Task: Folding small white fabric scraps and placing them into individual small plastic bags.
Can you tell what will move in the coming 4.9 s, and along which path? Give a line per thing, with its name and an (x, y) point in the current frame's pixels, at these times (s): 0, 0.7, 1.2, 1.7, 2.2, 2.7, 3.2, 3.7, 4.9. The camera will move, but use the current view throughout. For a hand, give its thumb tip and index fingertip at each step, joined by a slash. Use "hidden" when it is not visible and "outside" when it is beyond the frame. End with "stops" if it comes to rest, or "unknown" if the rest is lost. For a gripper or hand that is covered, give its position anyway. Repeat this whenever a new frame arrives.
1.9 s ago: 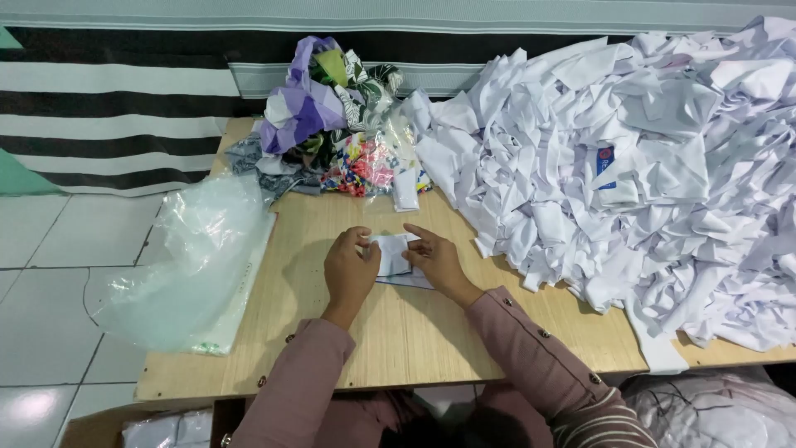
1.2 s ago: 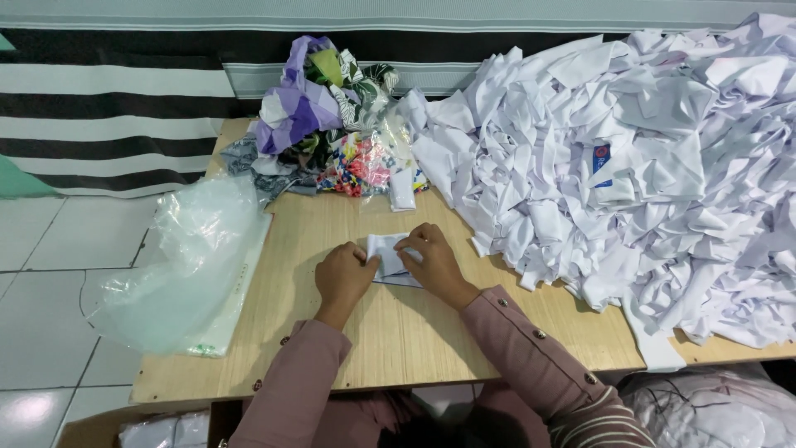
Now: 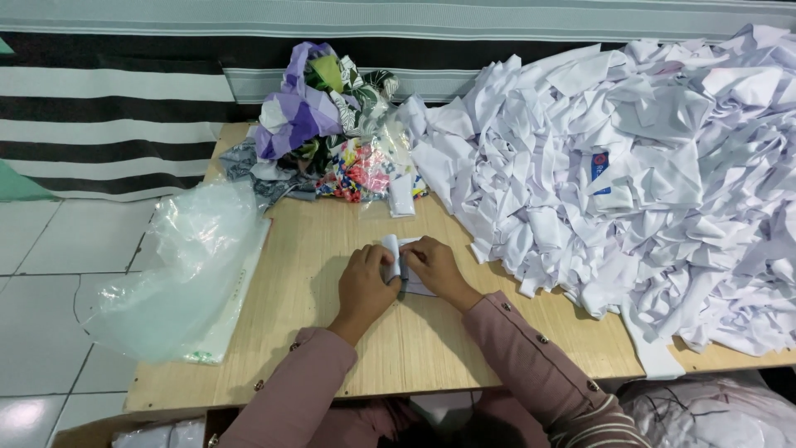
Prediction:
left hand: (393, 278)/(389, 263) (392, 271)/(393, 268) (391, 251)/(392, 231) (387, 273)/(384, 259) (387, 294)/(392, 280) (399, 279)/(392, 277) (395, 272)/(393, 266) (395, 272)/(392, 260) (400, 276)/(401, 269)
right hand: (405, 251)/(401, 248) (404, 255)/(409, 254) (405, 256)/(409, 255) (393, 288)/(399, 280) (399, 302)/(406, 285) (407, 295)/(408, 283) (418, 282)/(415, 268) (420, 284)/(422, 265) (416, 298)/(417, 274)

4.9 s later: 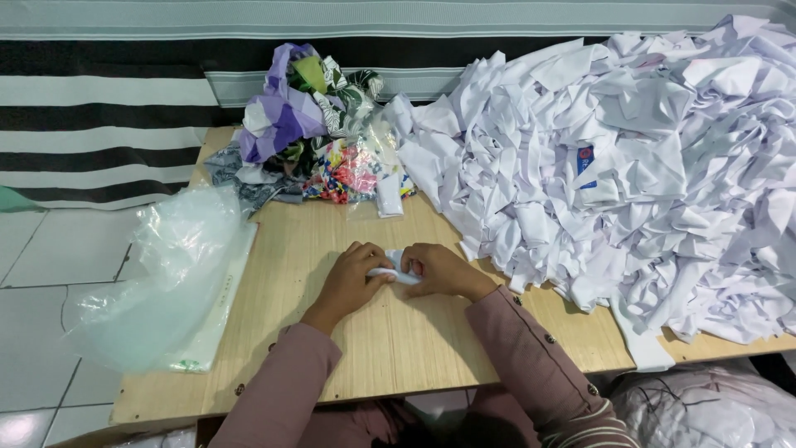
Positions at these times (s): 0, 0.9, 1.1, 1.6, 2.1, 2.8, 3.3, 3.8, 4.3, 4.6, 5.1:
long folded white fabric bundle: (396, 269) (402, 258) (400, 256) (397, 253) (390, 256) (438, 211) (440, 208) (450, 208) (440, 211) (424, 230) (427, 251)
small clear plastic bag: (373, 169) (373, 169) (373, 169) (373, 169) (373, 169) (376, 169) (372, 187) (368, 236) (360, 237) stops
short folded white fabric bundle: (388, 195) (388, 195) (388, 195) (388, 195) (388, 195) (388, 191) (381, 200) (324, 239) (316, 238) (314, 238) (321, 239)
left hand: (392, 275)/(392, 268) (387, 259)/(381, 242) (386, 257)/(378, 237) (382, 250)/(367, 229) (386, 247)/(367, 224) (408, 224)/(408, 214) (411, 227)/(402, 206) (303, 235)/(319, 231) (429, 260)/(406, 254) (405, 248)/(398, 250) (412, 242)/(406, 244)
right hand: (408, 297)/(408, 273) (411, 257)/(417, 240) (404, 262)/(412, 247) (398, 259)/(408, 252) (394, 257)/(394, 241) (439, 212)/(444, 202) (444, 211)/(448, 198) (452, 207)/(459, 194) (443, 211)/(447, 198) (424, 231)/(420, 216) (421, 250)/(422, 239)

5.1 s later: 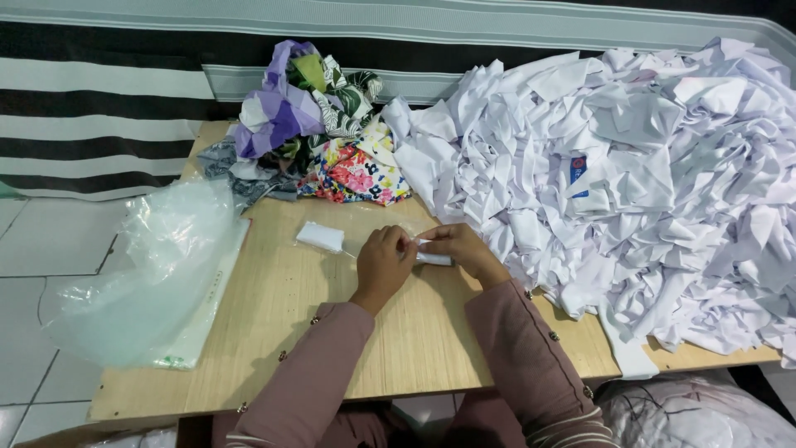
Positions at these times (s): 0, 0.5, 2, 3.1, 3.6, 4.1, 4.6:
long folded white fabric bundle: (425, 253) (401, 239) (383, 239) (384, 233) (351, 205) (358, 213) (375, 229)
small clear plastic bag: (358, 236) (361, 236) (366, 258) (370, 253) (373, 208) (377, 206) (391, 205)
short folded white fabric bundle: (321, 236) (325, 239) (348, 278) (353, 282) (373, 250) (390, 240) (404, 234)
left hand: (411, 243)/(405, 245) (426, 266)/(408, 265) (449, 290)/(447, 277) (385, 244)/(385, 224) (361, 200)/(346, 195) (367, 205)/(355, 202) (390, 231)/(373, 197)
right hand: (420, 251)/(420, 241) (421, 253)/(408, 228) (408, 239)/(405, 233) (409, 229)/(403, 220) (404, 229)/(416, 194) (380, 250)/(385, 235) (388, 236)/(395, 224)

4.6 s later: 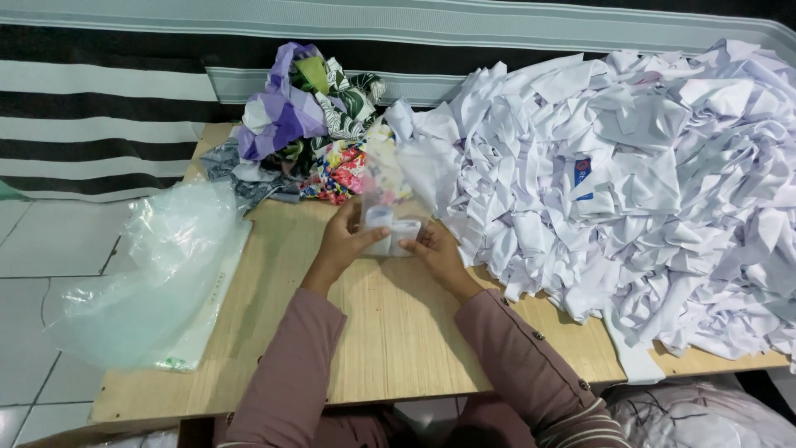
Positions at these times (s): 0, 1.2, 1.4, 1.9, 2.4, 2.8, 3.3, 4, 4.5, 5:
long folded white fabric bundle: (377, 231) (365, 179) (365, 177) (366, 178) stops
small clear plastic bag: (393, 208) (376, 155) (374, 156) (377, 159) stops
short folded white fabric bundle: (405, 236) (388, 187) stops
wide tapered white fabric scrap: hidden hidden hidden hidden (592, 128) (607, 109) (584, 122) (553, 149) (471, 192) (363, 260)
left hand: (392, 233)/(375, 200) (367, 198)/(350, 170) (368, 202)/(364, 180) (377, 196)/(369, 177) (491, 165)/(499, 158) (560, 140)/(577, 121) (541, 143)/(546, 139) (506, 119)/(500, 131) (444, 138)/(447, 143) (288, 231)/(290, 234)
right hand: (390, 239)/(397, 227) (404, 191)/(417, 158) (395, 183)/(398, 181) (407, 212)/(396, 190) (495, 183)/(493, 167) (584, 142)/(591, 118) (575, 140)/(579, 128) (572, 145)/(593, 120) (479, 199)/(476, 192) (408, 250)/(409, 244)

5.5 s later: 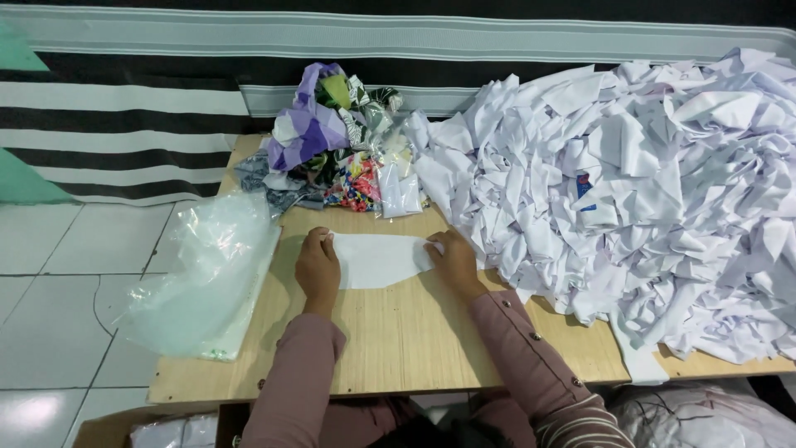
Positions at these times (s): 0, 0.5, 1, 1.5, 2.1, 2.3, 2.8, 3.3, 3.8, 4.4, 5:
narrow white fabric scrap: hidden hidden hidden (560, 215) (571, 225) (585, 220) (583, 218) (536, 219) (401, 246) (389, 250) (375, 252)
left hand: (327, 236)/(324, 233) (384, 265)/(382, 247) (384, 262)/(385, 244) (501, 240)/(511, 231) (557, 228)/(569, 212) (568, 227)/(591, 204) (568, 226)/(562, 220) (513, 201)/(512, 197) (375, 234)/(379, 229) (352, 253)/(363, 251) (357, 254)/(362, 248)
right hand: (429, 244)/(430, 240) (390, 275)/(383, 252) (398, 276)/(395, 247) (528, 235)/(521, 226) (573, 237)/(581, 233) (584, 227)/(591, 222) (608, 208)/(608, 201) (566, 219)/(563, 210) (430, 240)/(427, 232) (430, 240)/(422, 236) (386, 271)/(385, 267)

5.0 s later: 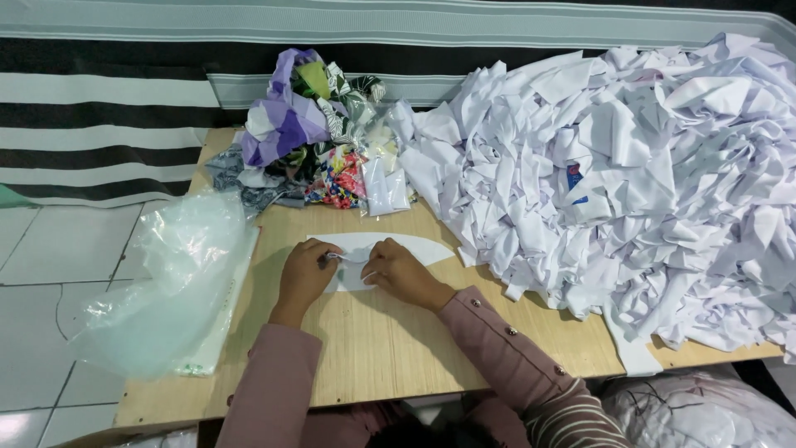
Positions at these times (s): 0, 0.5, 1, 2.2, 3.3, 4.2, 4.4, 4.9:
narrow white fabric scrap: (353, 258) (371, 243) (373, 245) (380, 246) (410, 232) (361, 240) (362, 238) (366, 249)
thin white fabric strip: hidden (428, 237) (433, 242) (443, 260) (483, 253) (485, 239) hidden hidden
left hand: (334, 260)/(339, 254) (329, 248)/(333, 244) (333, 250)/(341, 244) (325, 250)/(331, 236) (379, 229)/(384, 212) (348, 239)/(351, 225) (375, 254)/(369, 233) (371, 250)/(368, 237)
right hand: (365, 278)/(364, 273) (436, 213)/(433, 214) (451, 219)/(449, 200) (436, 256)/(434, 246) (479, 216)/(481, 216) (403, 226)/(395, 208) (368, 242)/(359, 224) (368, 240)/(350, 217)

